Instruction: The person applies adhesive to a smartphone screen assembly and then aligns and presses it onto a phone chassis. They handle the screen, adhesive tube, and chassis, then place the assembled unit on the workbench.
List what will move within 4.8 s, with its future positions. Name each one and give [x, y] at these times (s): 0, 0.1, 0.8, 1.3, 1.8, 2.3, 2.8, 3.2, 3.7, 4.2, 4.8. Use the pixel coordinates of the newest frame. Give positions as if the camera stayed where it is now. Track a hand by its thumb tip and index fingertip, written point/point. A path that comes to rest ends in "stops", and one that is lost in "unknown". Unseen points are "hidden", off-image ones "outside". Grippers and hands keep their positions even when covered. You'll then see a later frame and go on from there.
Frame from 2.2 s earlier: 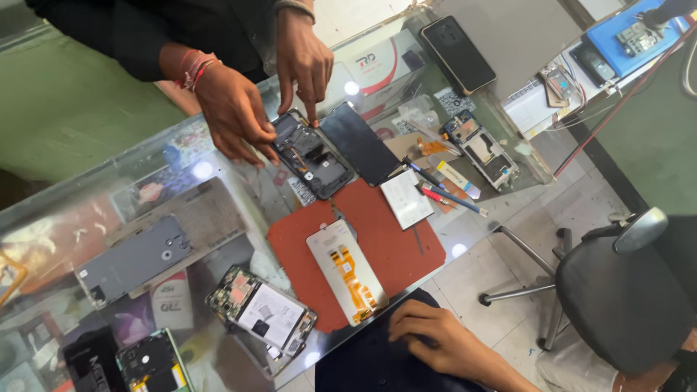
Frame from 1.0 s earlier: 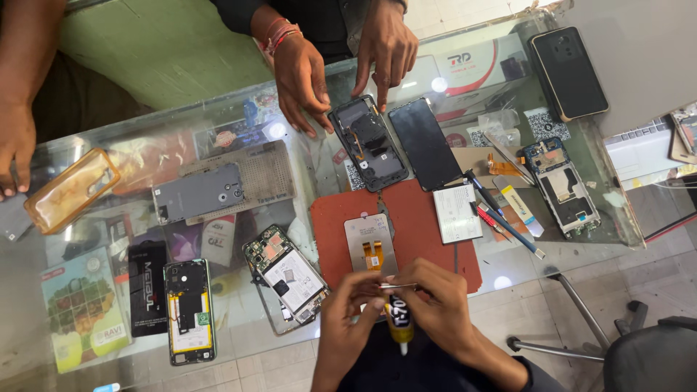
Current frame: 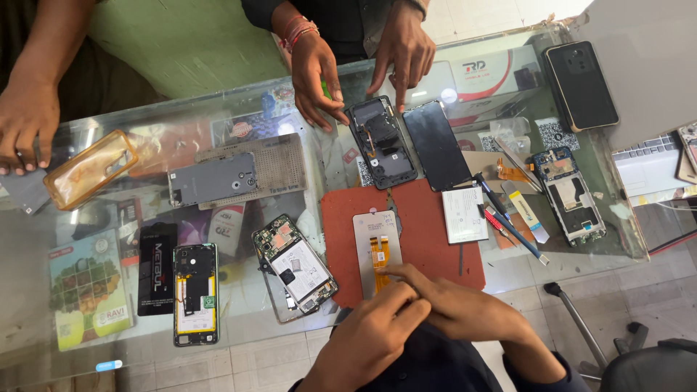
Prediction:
yellow T-7000 glue tube: [401, 299] [403, 298] [415, 290] [415, 250] [433, 211] [418, 202] [425, 212] [425, 214] [418, 205] [421, 205] [427, 209]
small white glue cap with pin: hidden hidden hidden [368, 250] [307, 198] [310, 207] stops
left hand: [403, 321]/[422, 307] [415, 311]/[422, 299] [374, 278]/[361, 307] [372, 238]/[363, 257] [312, 195]/[309, 189] [401, 240]/[386, 217] [404, 252]/[393, 233] [405, 256]/[395, 237] stops
right hand: [412, 315]/[385, 274] [414, 306]/[385, 263] [428, 289]/[418, 280] [426, 256]/[419, 247] [444, 213]/[434, 206] [436, 202]/[420, 192] [443, 206]/[427, 200] [446, 208]/[427, 199] [429, 198]/[422, 193] [435, 199]/[426, 191] [443, 206]/[430, 194]

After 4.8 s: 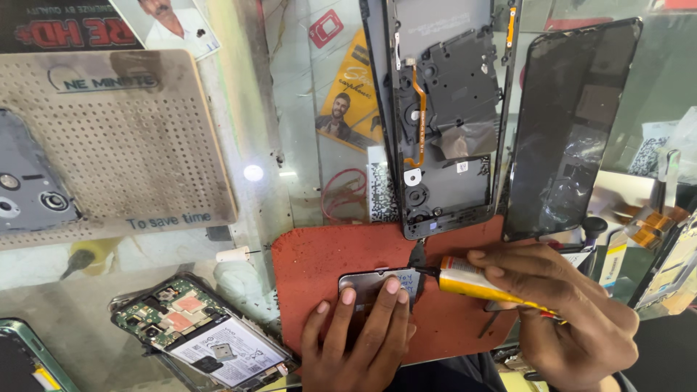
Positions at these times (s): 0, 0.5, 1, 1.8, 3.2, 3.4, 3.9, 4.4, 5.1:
yellow T-7000 glue tube: [486, 285] [489, 296] [479, 308] [458, 329] [422, 360] [418, 365] [408, 376] [397, 386] outside
left hand: [408, 317]/[400, 293] [408, 319]/[398, 294] [404, 323]/[395, 297] [392, 328]/[387, 300] [372, 347]/[371, 305] [370, 347]/[367, 305] [364, 349]/[360, 305] [358, 349]/[353, 304] [353, 356]/[348, 306]
right hand: [519, 286]/[506, 264] [520, 284]/[510, 279] [506, 301]/[501, 295] [482, 328]/[480, 318] [446, 370]/[448, 356] [443, 374]/[444, 362] [429, 382]/[431, 374] [415, 388]/[421, 384] outside

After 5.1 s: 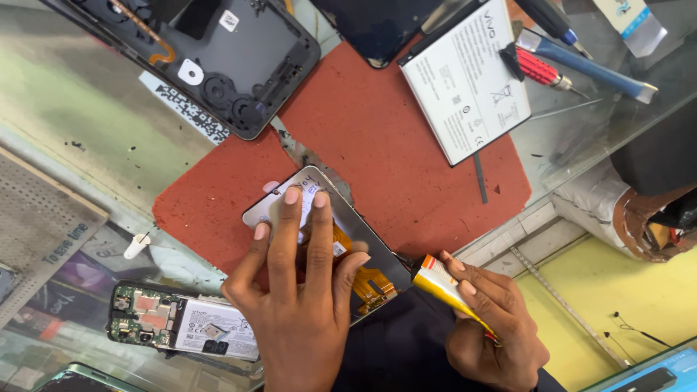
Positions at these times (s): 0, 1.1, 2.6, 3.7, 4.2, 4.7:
yellow T-7000 glue tube: [450, 292] [449, 320] [447, 339] [498, 339] outside outside
left hand: [367, 254]/[320, 202] [357, 264]/[310, 212] [358, 268]/[306, 216] [355, 270]/[307, 218] outside outside
right hand: [480, 298]/[471, 283] [472, 319]/[472, 317] [462, 346]/[469, 338] [516, 342]/[528, 337] outside outside

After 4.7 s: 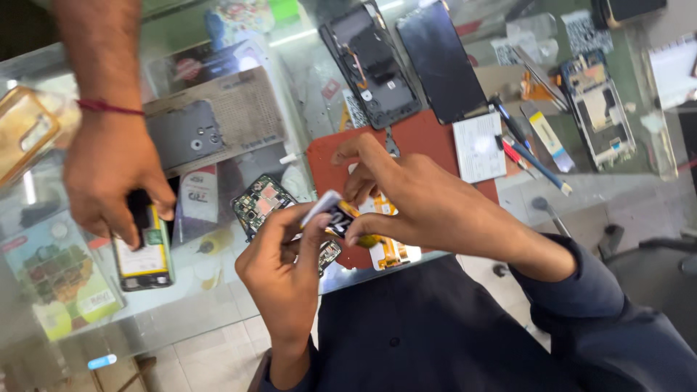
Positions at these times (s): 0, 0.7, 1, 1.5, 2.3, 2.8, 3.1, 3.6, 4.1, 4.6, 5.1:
yellow T-7000 glue tube: [342, 220] [298, 165] [307, 164] [311, 162] [314, 166] [313, 165] [312, 168] [312, 181] [318, 192] [325, 204] [331, 214]
left hand: [325, 216]/[317, 207] [285, 164]/[289, 163] [287, 157]/[295, 167] [293, 155]/[294, 164] [298, 162]/[292, 162] [295, 163]/[290, 160] [293, 166]/[289, 165] [294, 183]/[288, 182] [301, 194]/[298, 197] [305, 207]/[302, 214] [312, 218]/[310, 227]
right hand: [347, 225]/[347, 170] [421, 156]/[417, 149] [413, 195]/[417, 180] [418, 197]/[420, 194] [420, 197]/[422, 200] [388, 228]/[411, 191] [388, 226]/[412, 190] [388, 226]/[412, 190] [389, 225]/[414, 190] [392, 225]/[417, 187] [395, 226]/[420, 189]

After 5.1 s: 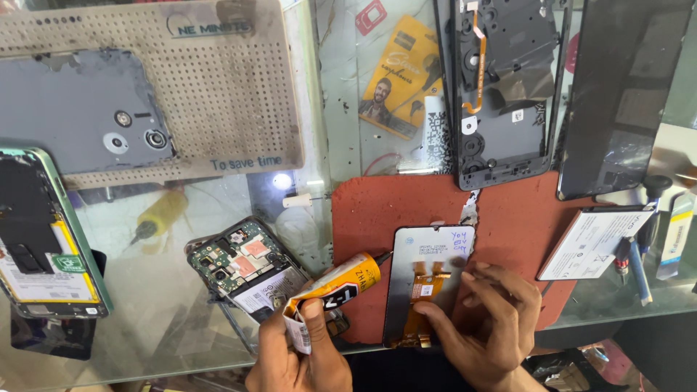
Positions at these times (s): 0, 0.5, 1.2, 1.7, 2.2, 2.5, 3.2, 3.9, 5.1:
yellow T-7000 glue tube: [337, 286] [347, 297] [368, 314] [377, 321] [394, 325] [402, 327] [410, 337] [420, 342] [407, 364]
left hand: [309, 300]/[301, 293] [324, 316]/[320, 300] [349, 336]/[348, 317] [364, 345]/[348, 324] [367, 358]/[369, 332] [371, 341]/[380, 314] [389, 364]/[390, 339] [388, 352]/[404, 324] [400, 385]/[384, 369]
right hand: [417, 306]/[471, 278] [419, 303]/[474, 277] [429, 301]/[481, 280] [433, 300]/[483, 280] [436, 295]/[486, 280] [441, 293]/[488, 279] [439, 295]/[485, 279] [445, 290]/[487, 279] [451, 285]/[489, 281]

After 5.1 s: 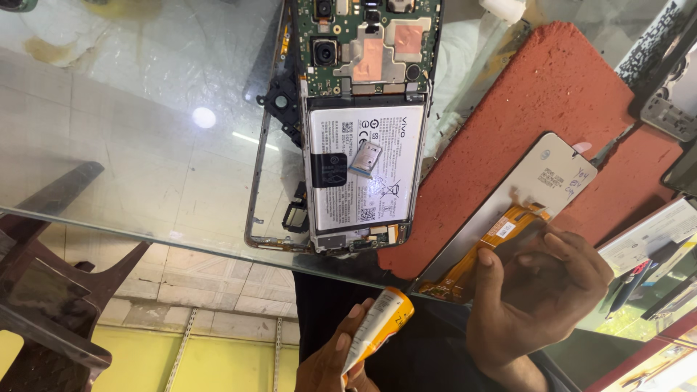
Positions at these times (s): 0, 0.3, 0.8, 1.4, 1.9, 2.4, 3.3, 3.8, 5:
yellow T-7000 glue tube: [377, 329] [371, 335] [368, 340] [373, 340] [366, 340] [331, 345] [571, 62] [516, 69] [468, 110]
left hand: [357, 352]/[349, 328] [348, 365]/[340, 332] [352, 371]/[338, 340] [351, 369]/[344, 338] [349, 364]/[340, 336] [315, 348]/[296, 324] [581, 96]/[587, 19] [543, 80]/[516, 20] [389, 341]/[450, 305]
right hand: [487, 246]/[554, 247] [487, 246]/[553, 246] [486, 245]/[554, 246] [487, 244]/[551, 245] [486, 244]/[555, 246] [484, 250]/[555, 247] [491, 319]/[521, 313] [430, 266]/[436, 268] [407, 341]/[406, 318]

